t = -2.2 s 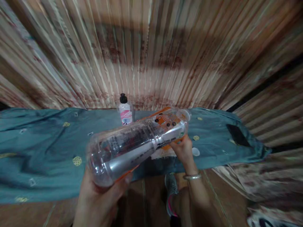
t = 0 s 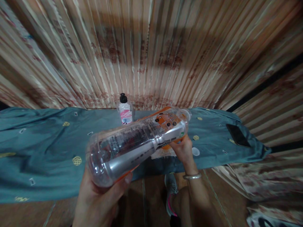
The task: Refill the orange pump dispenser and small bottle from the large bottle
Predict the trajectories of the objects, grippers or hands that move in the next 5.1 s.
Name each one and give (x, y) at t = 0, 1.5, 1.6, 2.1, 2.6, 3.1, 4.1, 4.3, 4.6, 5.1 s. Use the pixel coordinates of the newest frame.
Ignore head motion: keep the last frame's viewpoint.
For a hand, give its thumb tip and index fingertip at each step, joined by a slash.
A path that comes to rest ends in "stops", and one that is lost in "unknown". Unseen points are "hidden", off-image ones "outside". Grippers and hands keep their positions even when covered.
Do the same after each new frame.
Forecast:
left hand: (128, 169)/(110, 143) (128, 170)/(110, 144) (128, 169)/(111, 143) (130, 168)/(112, 142) (129, 168)/(112, 144) (130, 168)/(112, 139) (133, 158)/(114, 138) (133, 157)/(115, 138) (135, 158)/(114, 137) (130, 159)/(105, 138)

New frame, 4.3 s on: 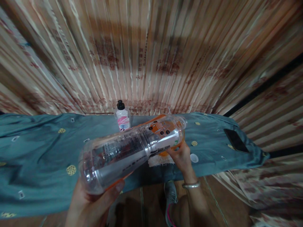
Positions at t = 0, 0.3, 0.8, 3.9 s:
left hand: (128, 169)/(110, 147) (130, 170)/(110, 147) (125, 172)/(101, 147) (129, 172)/(116, 146)

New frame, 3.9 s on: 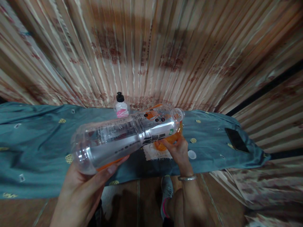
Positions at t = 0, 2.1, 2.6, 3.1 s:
large clear plastic bottle: (127, 137) (127, 138) (135, 136) (139, 136)
left hand: (123, 159)/(112, 135) (114, 162)/(105, 136) unknown

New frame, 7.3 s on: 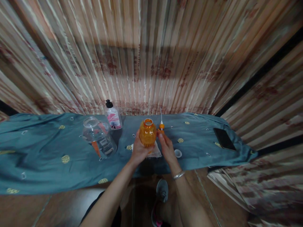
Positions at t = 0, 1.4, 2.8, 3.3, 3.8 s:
orange dispenser bottle: hidden (144, 133) (151, 133) stops
orange pump head with tube: (161, 127) (170, 122) (156, 114) (149, 118) (149, 121)
right hand: (159, 133)/(154, 131) (165, 121)/(169, 123) (160, 113)/(158, 112) (152, 122)/(152, 121) (142, 124)/(149, 118)

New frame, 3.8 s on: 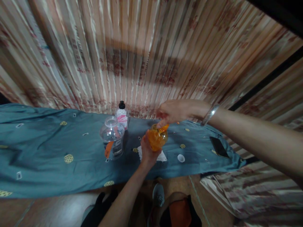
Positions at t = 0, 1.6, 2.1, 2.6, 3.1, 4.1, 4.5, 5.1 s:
orange pump head with tube: (164, 125) (166, 121) (166, 121) (165, 121) (165, 120) (168, 120) (166, 120) (165, 120)
left hand: (156, 139)/(150, 133) (160, 149)/(148, 131) unknown

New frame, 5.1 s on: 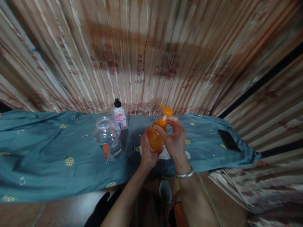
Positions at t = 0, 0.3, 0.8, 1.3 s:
right hand: (154, 125)/(163, 120) (154, 126)/(158, 120) (156, 127)/(157, 121) (155, 127)/(156, 123)

